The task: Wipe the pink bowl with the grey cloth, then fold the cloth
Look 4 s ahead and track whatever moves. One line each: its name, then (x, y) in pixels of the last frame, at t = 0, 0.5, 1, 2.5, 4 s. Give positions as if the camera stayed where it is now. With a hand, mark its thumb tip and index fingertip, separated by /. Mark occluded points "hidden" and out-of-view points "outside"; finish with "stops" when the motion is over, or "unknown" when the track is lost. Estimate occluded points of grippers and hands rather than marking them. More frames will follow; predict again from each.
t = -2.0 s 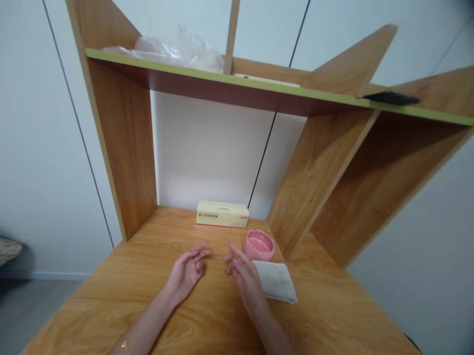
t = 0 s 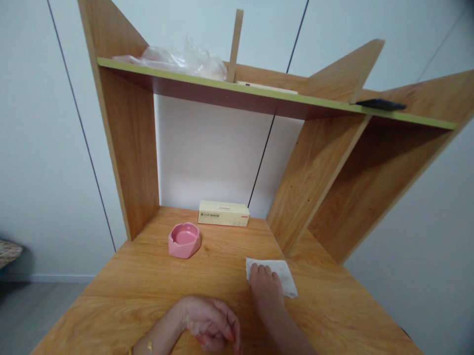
grey cloth: (272, 276) (197, 272) (174, 273) stops
right hand: (258, 277)/(253, 275) (175, 272)/(171, 269) (184, 259)/(186, 254) (260, 248)/(250, 247) (259, 249)/(250, 247)

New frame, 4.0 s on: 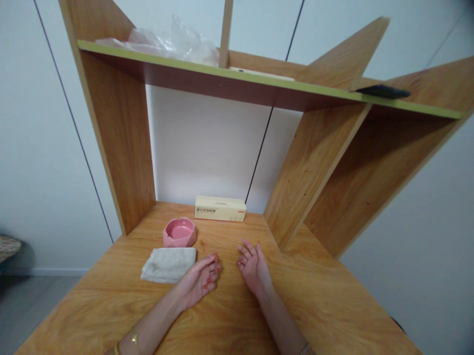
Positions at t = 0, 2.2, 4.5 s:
pink bowl: (180, 233) (180, 235) (222, 252)
grey cloth: (169, 264) (247, 250) (234, 258)
left hand: (217, 259)/(216, 263) (176, 232)/(165, 232) (220, 268)/(212, 241)
right hand: (254, 243)/(245, 241) (252, 246)/(250, 244) (235, 250)/(243, 227)

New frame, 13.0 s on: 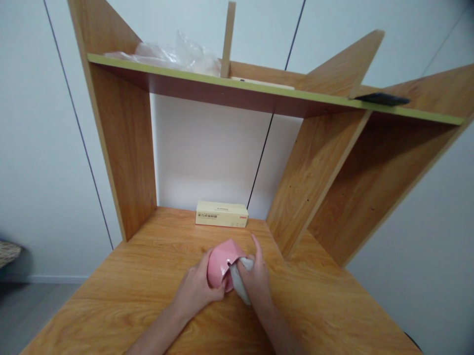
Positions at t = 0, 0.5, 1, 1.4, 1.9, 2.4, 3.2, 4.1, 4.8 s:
pink bowl: (224, 264) (201, 244) (211, 247) (254, 247) (255, 253) stops
grey cloth: (241, 279) (237, 279) (216, 315) (216, 315) (216, 315) (241, 324) (259, 335) (255, 323) (224, 315)
left hand: (223, 281)/(216, 251) (195, 245)/(197, 253) (205, 250)/(202, 251) (211, 260)/(214, 254) (207, 254)/(209, 263) (210, 259)/(210, 270) unknown
right hand: (240, 259)/(251, 237) (239, 269)/(237, 267) (222, 248)/(223, 235) (266, 246)/(260, 242) (241, 271)/(240, 261) (280, 319)/(277, 312) (298, 335)/(312, 353) (287, 299)/(294, 299) (246, 302)/(248, 281)

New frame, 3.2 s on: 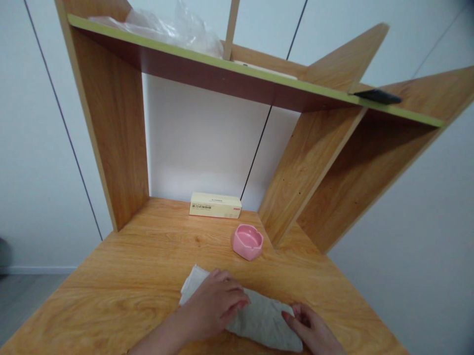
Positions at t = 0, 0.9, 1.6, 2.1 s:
grey cloth: (248, 314) (246, 303) (217, 298) (258, 276)
right hand: (283, 313)/(294, 327) (276, 282)/(282, 281) (238, 285)/(241, 267) (273, 256)/(277, 245)

